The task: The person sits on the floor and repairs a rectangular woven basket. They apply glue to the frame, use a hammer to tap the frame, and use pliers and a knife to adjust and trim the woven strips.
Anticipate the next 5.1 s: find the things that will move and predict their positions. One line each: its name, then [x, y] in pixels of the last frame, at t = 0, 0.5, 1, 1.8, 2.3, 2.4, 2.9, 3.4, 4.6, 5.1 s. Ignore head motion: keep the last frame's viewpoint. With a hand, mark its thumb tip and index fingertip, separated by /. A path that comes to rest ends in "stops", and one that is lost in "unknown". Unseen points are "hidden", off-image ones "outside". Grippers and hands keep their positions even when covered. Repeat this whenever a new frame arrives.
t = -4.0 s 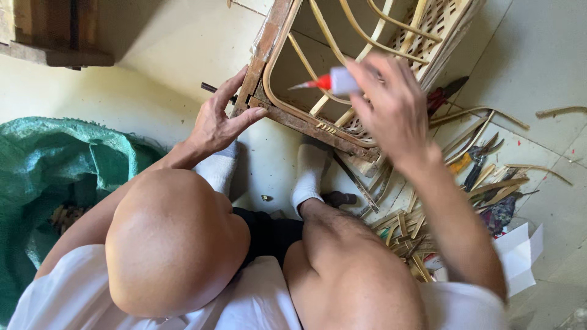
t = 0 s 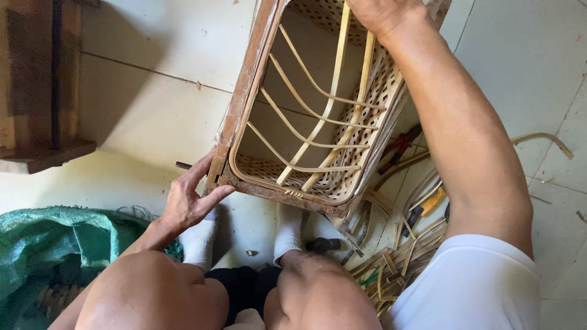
small glue bottle with red nozzle: hidden hidden hidden [390, 13] [403, 24] [418, 31] [425, 43] [390, 121] [367, 169] [359, 182]
woven basket in wooden frame: [321, 96] [315, 95] [310, 92] [313, 98] [315, 98] [314, 97] [310, 97] [302, 92] [302, 99] [300, 104]
left hand: [231, 189]/[215, 147] [230, 189]/[215, 147] [229, 190]/[214, 148] [228, 189]/[214, 149] [225, 188]/[212, 150] [224, 188]/[212, 151] [221, 186]/[209, 149] [218, 181]/[208, 147] stops

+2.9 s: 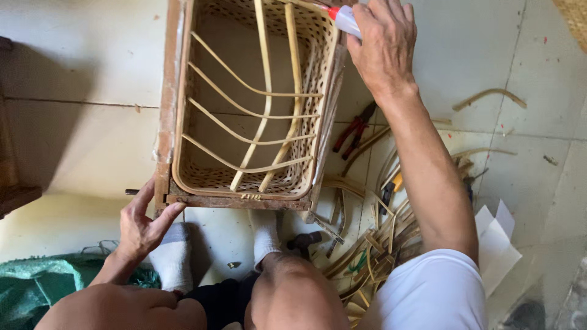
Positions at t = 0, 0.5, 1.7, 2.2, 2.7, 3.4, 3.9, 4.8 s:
small glue bottle with red nozzle: [346, 19] [333, 104] [323, 156] [319, 170] [319, 208] [312, 217] [296, 216] [254, 214]
woven basket in wooden frame: [252, 96] [244, 93] [243, 101] [241, 105] [241, 125] [245, 133] [247, 130] [240, 122]
left hand: [181, 204]/[160, 170] [175, 200]/[158, 168] [178, 197]/[159, 166] [176, 199]/[158, 168] [174, 202]/[156, 172] [181, 206]/[152, 172] stops
right hand: [354, 34]/[359, 15] [337, 105]/[328, 111] [331, 156]/[320, 157] [324, 172]/[316, 173] [316, 220]/[318, 209] [312, 223]/[319, 207] [301, 224]/[303, 209] [256, 224]/[257, 206]

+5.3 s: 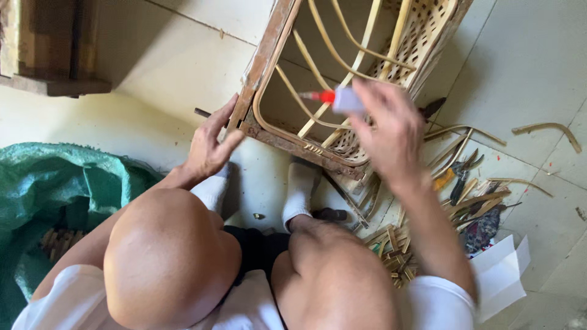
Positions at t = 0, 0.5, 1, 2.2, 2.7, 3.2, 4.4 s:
small glue bottle with red nozzle: [343, 100] [300, 56] [300, 44] hidden hidden hidden [475, 88]
woven basket in wooden frame: [347, 62] [352, 61] [349, 63] [352, 48] [348, 53] [335, 55] [339, 62]
left hand: [245, 133]/[234, 95] [241, 123]/[237, 96] [242, 122]/[237, 95] [238, 120]/[235, 92] [237, 122]/[236, 95] [204, 89]/[221, 91] outside
right hand: [344, 112]/[351, 87] [312, 49]/[303, 39] [315, 29]/[311, 20] unknown

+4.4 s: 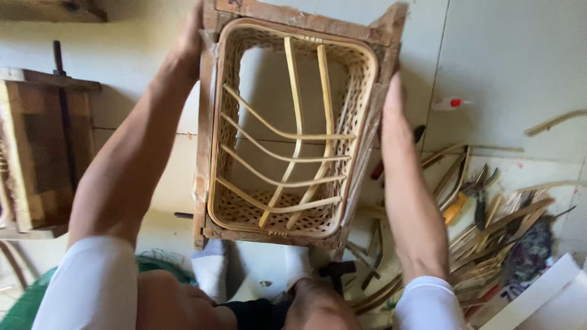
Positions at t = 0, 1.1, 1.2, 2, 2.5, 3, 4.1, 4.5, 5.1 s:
small glue bottle with red nozzle: [449, 105] [449, 105] [449, 105] [270, 177] [247, 160] [241, 164] [448, 139] stops
woven basket in wooden frame: [292, 130] [291, 109] [286, 113] [285, 133] [279, 133] [277, 134] [304, 136] [300, 126] [279, 133]
left hand: outside/[224, 8] [232, 223]/[221, 207] [228, 231]/[220, 206] [214, 174]/[190, 141] [206, 172]/[185, 140] [204, 171]/[182, 140] [265, 225]/[265, 195] [266, 216]/[261, 193] [255, 204]/[252, 194]
right hand: [400, 56]/[375, 69] [387, 203]/[388, 201] [419, 158]/[436, 148] [266, 201]/[272, 186] [250, 166]/[262, 167] [243, 170]/[257, 169] [432, 160]/[450, 158] [333, 244]/[341, 233] [343, 238]/[352, 234]

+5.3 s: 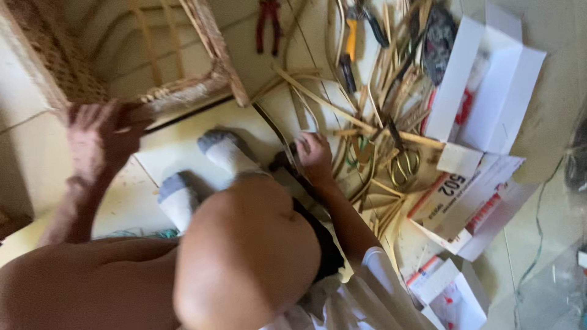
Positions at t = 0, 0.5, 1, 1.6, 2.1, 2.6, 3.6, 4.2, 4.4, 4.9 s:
woven basket in wooden frame: [124, 41] [144, 53] [135, 50] [137, 56] [141, 58] [143, 50] [91, 27] [78, 46] [74, 45] [79, 47]
knife with long wooden handle: hidden hidden hidden hidden hidden [398, 89] [288, 111] [279, 67] [274, 75] [284, 87]
dark curved rattan strip: [277, 135] [277, 135] [281, 137] [287, 125] [278, 135] stops
left hand: [144, 121]/[127, 112] [130, 134]/[112, 122] [130, 129]/[109, 115] [130, 130]/[108, 112] [126, 132]/[113, 117] [133, 127]/[117, 118] [193, 109]/[189, 70] [185, 100]/[173, 71] [181, 99]/[171, 70] [179, 97]/[176, 71]
right hand: [299, 141]/[303, 133] [333, 152]/[338, 144] [303, 177]/[306, 163] [318, 155]/[322, 143] [330, 140]/[329, 136] [392, 91]/[394, 91] [286, 115]/[278, 94] [240, 69]/[246, 64] [246, 73]/[218, 59] [264, 89]/[234, 74]

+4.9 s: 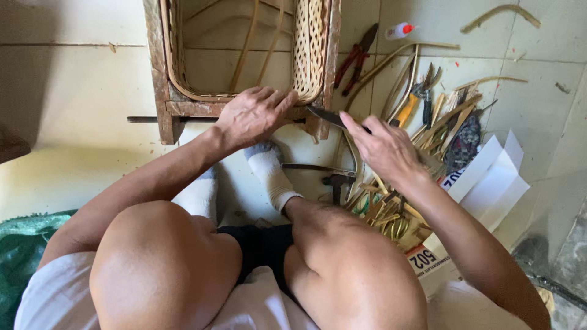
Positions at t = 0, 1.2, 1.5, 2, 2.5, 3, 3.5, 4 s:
woven basket in wooden frame: [244, 41] [239, 29] [242, 29] [235, 28] [229, 25] [234, 23] [232, 28] [214, 26]
knife with long wooden handle: [378, 142] [375, 119] [364, 138] [325, 173] [284, 155] [275, 145] [267, 159] outside
left hand: [282, 110]/[293, 88] [282, 110]/[293, 83] [279, 111]/[292, 83] [126, 75]/[133, 57] [175, 87]/[157, 58] [175, 78]/[160, 51] [189, 80]/[156, 45] [201, 68]/[138, 18]
right hand: [357, 135]/[341, 113] [342, 96]/[346, 99] [340, 118]/[334, 114] [292, 140]/[274, 98] [229, 139]/[228, 116] [225, 128]/[228, 109] [230, 149]/[218, 115] outside

